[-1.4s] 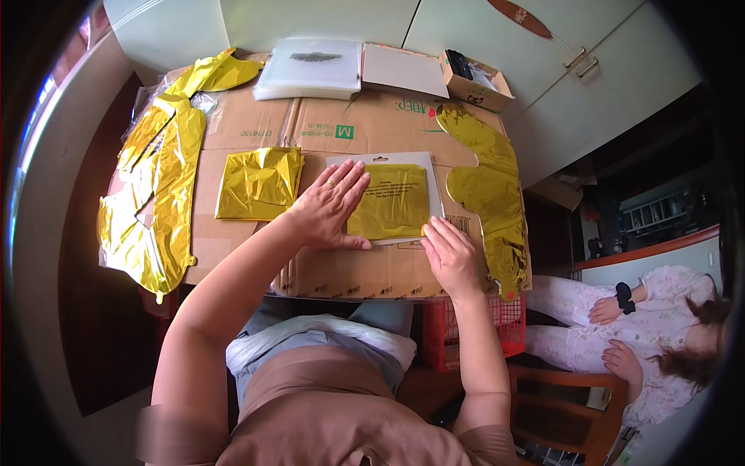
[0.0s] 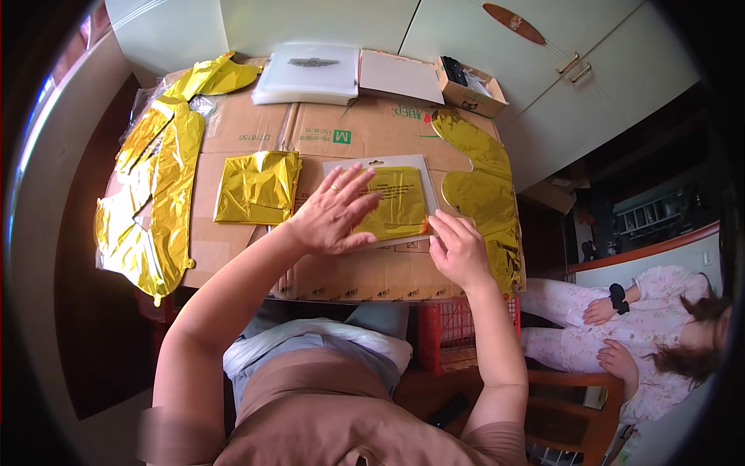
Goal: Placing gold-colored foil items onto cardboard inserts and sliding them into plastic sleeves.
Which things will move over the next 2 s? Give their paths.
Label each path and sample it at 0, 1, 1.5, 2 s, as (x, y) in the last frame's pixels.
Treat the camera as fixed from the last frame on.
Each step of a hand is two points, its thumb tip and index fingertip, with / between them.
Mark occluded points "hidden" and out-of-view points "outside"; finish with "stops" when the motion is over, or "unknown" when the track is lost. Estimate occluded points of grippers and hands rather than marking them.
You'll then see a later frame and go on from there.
left hand: (372, 239)/(381, 192) (361, 270)/(381, 236) (375, 242)/(370, 189) (366, 264)/(374, 225)
right hand: (435, 239)/(432, 216) (435, 265)/(440, 243) (404, 244)/(415, 208) (459, 255)/(461, 240)

